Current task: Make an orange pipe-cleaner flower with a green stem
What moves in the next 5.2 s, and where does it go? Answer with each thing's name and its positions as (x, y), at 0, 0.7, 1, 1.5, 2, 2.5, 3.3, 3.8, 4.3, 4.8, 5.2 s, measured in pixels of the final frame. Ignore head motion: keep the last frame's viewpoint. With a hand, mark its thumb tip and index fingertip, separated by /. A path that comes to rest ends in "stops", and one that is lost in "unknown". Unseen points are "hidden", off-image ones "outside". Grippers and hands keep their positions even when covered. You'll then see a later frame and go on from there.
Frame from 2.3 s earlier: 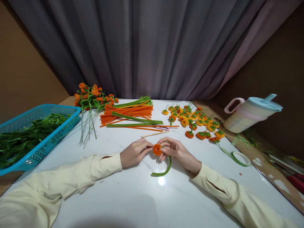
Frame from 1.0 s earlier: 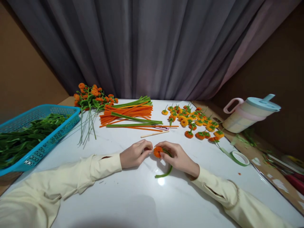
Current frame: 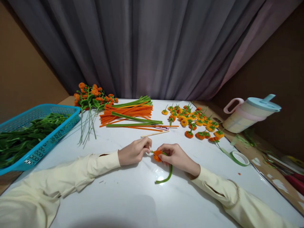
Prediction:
orange pipe-cleaner flower with green stem: (158, 155) (154, 150) (153, 153) (152, 156) (156, 150) (155, 149) (157, 155) (159, 149) (155, 149) (152, 140) (152, 136)
left hand: (147, 148)/(149, 149) (156, 148)/(153, 150) (157, 148)/(155, 151) (158, 150)/(155, 153) (156, 145)/(153, 150) (152, 145)/(153, 145) (156, 146)/(157, 143) (155, 144)/(155, 143) (155, 142)/(155, 143) (154, 137)/(156, 138) (155, 137)/(158, 137)
right hand: (160, 156)/(156, 156) (157, 151)/(157, 152) (157, 149)/(158, 154) (157, 151)/(159, 158) (160, 147)/(161, 153) (161, 146)/(160, 149) (156, 154)/(156, 153) (158, 148)/(159, 145) (154, 144)/(155, 153) (151, 136)/(150, 149) (153, 134)/(151, 146)

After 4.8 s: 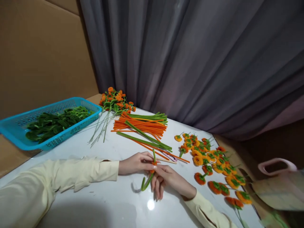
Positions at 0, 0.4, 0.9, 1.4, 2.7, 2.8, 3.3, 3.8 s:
left hand: (157, 168)/(159, 168) (157, 168)/(161, 167) (155, 162)/(155, 165) (155, 164)/(152, 165) (155, 169)/(155, 162) (155, 168)/(156, 161) (156, 164)/(153, 160) (155, 162)/(152, 163)
right hand: (154, 165)/(149, 177) (157, 165)/(151, 174) (157, 164)/(153, 175) (156, 166)/(155, 161) (156, 168)/(153, 165) (156, 168)/(153, 166) (155, 170)/(156, 161) (158, 167)/(155, 164)

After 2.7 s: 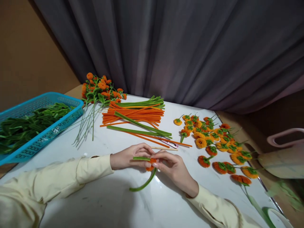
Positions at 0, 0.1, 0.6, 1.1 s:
orange pipe-cleaner flower with green stem: (152, 164) (151, 163) (147, 159) (147, 160)
left hand: (152, 164)/(153, 154) (152, 163)/(154, 153) (153, 157)/(151, 152) (153, 155)/(150, 155)

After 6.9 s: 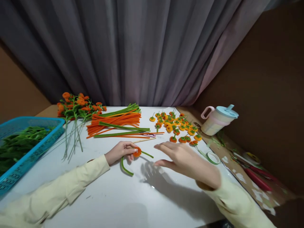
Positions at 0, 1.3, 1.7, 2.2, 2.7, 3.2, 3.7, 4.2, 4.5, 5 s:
orange pipe-cleaner flower with green stem: (137, 152) (129, 142) (130, 145) (132, 146) (131, 145) (132, 145) (133, 144) (134, 144) (132, 143) (135, 149)
left hand: (139, 150)/(138, 150) (132, 141)/(131, 147) (133, 143)/(131, 151) (133, 142)/(131, 153) (132, 140)/(130, 152) (132, 141)/(129, 151) (132, 141)/(129, 151) (132, 142)/(130, 152) (132, 145)/(132, 150) (136, 146)/(134, 155)
right hand: (152, 167)/(154, 156) (134, 149)/(132, 151) (138, 146)/(133, 149) (139, 146)/(138, 151) (135, 146)/(136, 151) (134, 145)/(135, 154) (134, 143)/(136, 152) (136, 146)/(136, 153) (133, 145)/(136, 154) (141, 155)/(139, 144)

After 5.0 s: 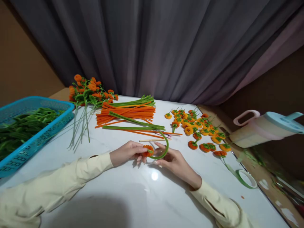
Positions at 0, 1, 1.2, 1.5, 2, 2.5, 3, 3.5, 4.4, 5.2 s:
left hand: (150, 149)/(146, 158) (152, 150)/(149, 159) (153, 152)/(149, 161) (153, 151)/(150, 160) (154, 155)/(156, 153) (153, 153)/(156, 149) (152, 156)/(158, 152) (152, 157)/(157, 153) (150, 158)/(155, 153) (155, 152)/(156, 147)
right hand: (155, 160)/(153, 145) (156, 159)/(153, 160) (157, 158)/(157, 159) (159, 159)/(153, 158) (162, 159)/(152, 157) (158, 157)/(151, 155) (158, 155)/(155, 156) (158, 153)/(160, 153) (152, 154)/(154, 162) (157, 149)/(159, 153)

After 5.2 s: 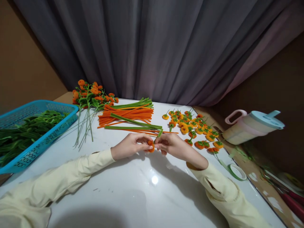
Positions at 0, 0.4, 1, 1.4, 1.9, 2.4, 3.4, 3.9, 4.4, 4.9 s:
orange pipe-cleaner flower with green stem: (151, 146) (152, 144) (152, 140) (150, 141) (151, 139) (151, 139) (148, 142) (147, 146) (148, 137) (145, 144)
left hand: (153, 147)/(153, 143) (151, 148)/(154, 143) (149, 146)/(157, 134) (148, 147)/(155, 138) (150, 139)/(155, 138) (150, 139)/(155, 141) (149, 134)/(153, 148) (149, 139)/(148, 152) (148, 140)/(155, 135) (149, 135)/(145, 148)
right hand: (154, 145)/(157, 148) (157, 147)/(158, 151) (159, 141)/(157, 147) (151, 144)/(153, 149) (151, 143)/(150, 147) (149, 143)/(151, 146) (154, 142)/(152, 146) (151, 146)/(151, 151) (151, 140)/(149, 145) (151, 145)/(150, 150)

